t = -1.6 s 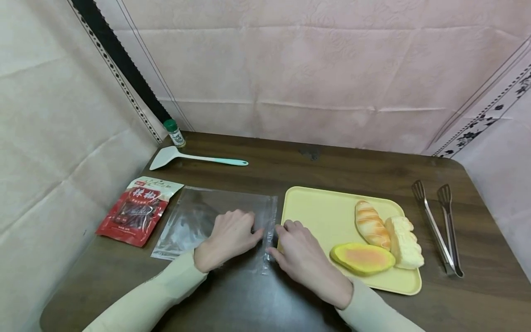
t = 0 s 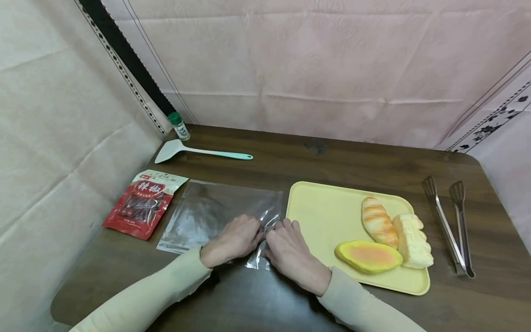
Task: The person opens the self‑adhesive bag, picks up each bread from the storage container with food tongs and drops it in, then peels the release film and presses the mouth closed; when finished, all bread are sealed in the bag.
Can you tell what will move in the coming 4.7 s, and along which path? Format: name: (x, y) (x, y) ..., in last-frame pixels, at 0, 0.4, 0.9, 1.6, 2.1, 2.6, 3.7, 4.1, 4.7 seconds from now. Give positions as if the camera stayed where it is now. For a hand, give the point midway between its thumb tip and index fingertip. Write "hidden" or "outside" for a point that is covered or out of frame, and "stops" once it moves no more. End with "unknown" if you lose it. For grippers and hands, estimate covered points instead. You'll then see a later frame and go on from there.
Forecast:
left hand: (258, 237) (257, 239) (255, 235) (254, 231) (244, 232) (249, 228) (234, 230) (237, 224) (241, 224)
right hand: (268, 250) (266, 252) (267, 252) (268, 252) (261, 240) (254, 243) (244, 244) (252, 245) (321, 233)

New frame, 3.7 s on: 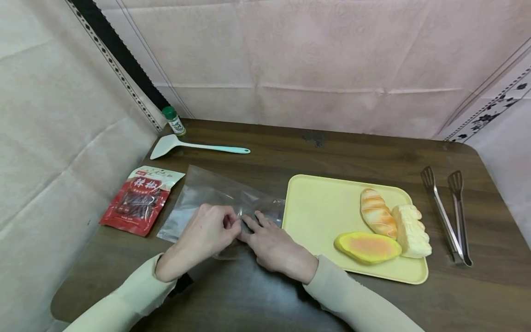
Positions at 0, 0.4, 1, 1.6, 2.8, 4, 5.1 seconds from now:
clear plastic self-adhesive bag: (220, 209) (212, 219) stops
metal food tongs: (451, 219) (451, 219) (451, 219) (451, 219) (451, 216) (484, 244) (425, 260)
bright yellow croissant-shaped bread: (368, 247) (368, 247) (368, 247) (368, 247) (368, 247) (368, 247) (364, 233)
right hand: (244, 239) (251, 240) (321, 227) (408, 221) (453, 222) (498, 257) (445, 269)

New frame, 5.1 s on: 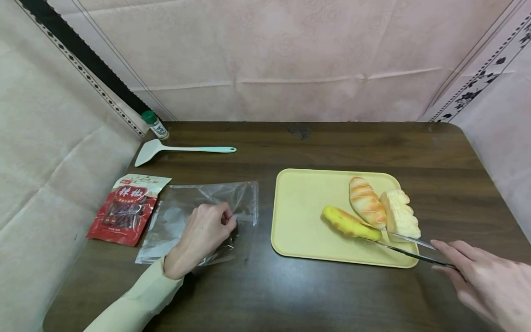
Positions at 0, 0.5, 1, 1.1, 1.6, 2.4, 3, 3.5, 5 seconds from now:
clear plastic self-adhesive bag: (200, 220) (203, 218) (205, 215) (206, 215) (218, 204) (206, 194) (206, 192) (210, 197) (206, 207)
metal food tongs: (411, 247) (395, 244) (327, 238) (314, 241) (290, 237) (256, 214) (254, 207) (252, 211) (236, 207)
bright yellow croissant-shaped bread: (351, 224) (336, 208) (278, 209) (267, 216) (247, 218) (217, 191) (212, 183) (215, 187) (192, 198)
left hand: (229, 221) (228, 220) (228, 215) (229, 214) (231, 213) (236, 215) (228, 206) (215, 210) (231, 212)
right hand: (432, 254) (408, 251) (342, 253) (331, 255) (301, 249) (263, 227) (259, 219) (260, 222) (240, 218)

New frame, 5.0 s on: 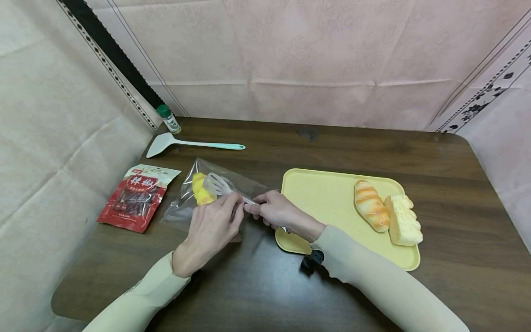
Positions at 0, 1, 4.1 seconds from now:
clear plastic self-adhesive bag: (215, 198) (213, 204) (222, 207)
metal food tongs: (244, 200) (249, 207) (439, 276)
right hand: (247, 212) (257, 220) (449, 295)

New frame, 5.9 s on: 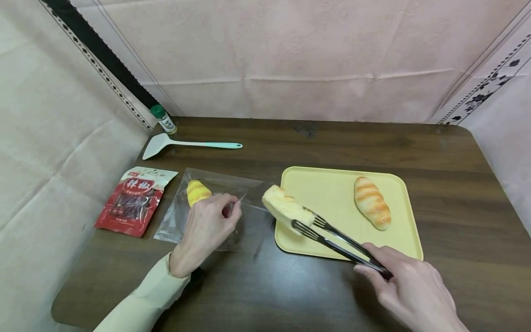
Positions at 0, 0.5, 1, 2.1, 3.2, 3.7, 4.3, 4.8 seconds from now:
clear plastic self-adhesive bag: (216, 207) (216, 207) (215, 206) (216, 196) stops
metal food tongs: (340, 243) (299, 230) (278, 219) (260, 199) (267, 202) (294, 217) (359, 238) (406, 249)
pale ridged rectangular bread: (288, 207) (253, 207) (230, 196) (219, 178) stops
left hand: (236, 206) (236, 202) (239, 201) (233, 195) stops
right hand: (356, 259) (314, 248) (288, 236) (273, 214) (276, 212) (307, 229) (371, 253) (417, 268)

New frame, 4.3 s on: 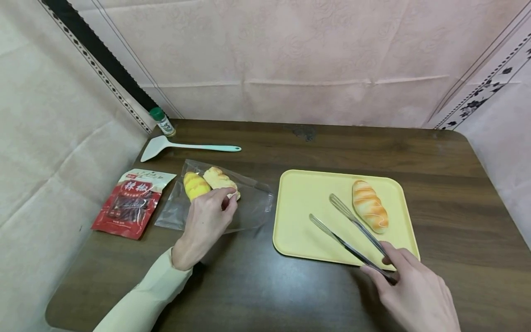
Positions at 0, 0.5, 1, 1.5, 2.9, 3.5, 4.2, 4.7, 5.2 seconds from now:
metal food tongs: (357, 241) (403, 252) (411, 253) (407, 251) (400, 246) (342, 231) (296, 214) (288, 216) (270, 209)
orange-striped oval bread: (369, 206) (369, 206) (369, 206) (369, 206) (357, 201) (295, 208) (252, 206) (249, 209) (237, 206)
left hand: (234, 197) (234, 197) (234, 200) (235, 201) (231, 214) (230, 211) (226, 206) (229, 204) (232, 202)
right hand: (368, 256) (414, 271) (421, 271) (414, 267) (411, 265) (367, 250) (320, 225) (314, 226) (294, 218)

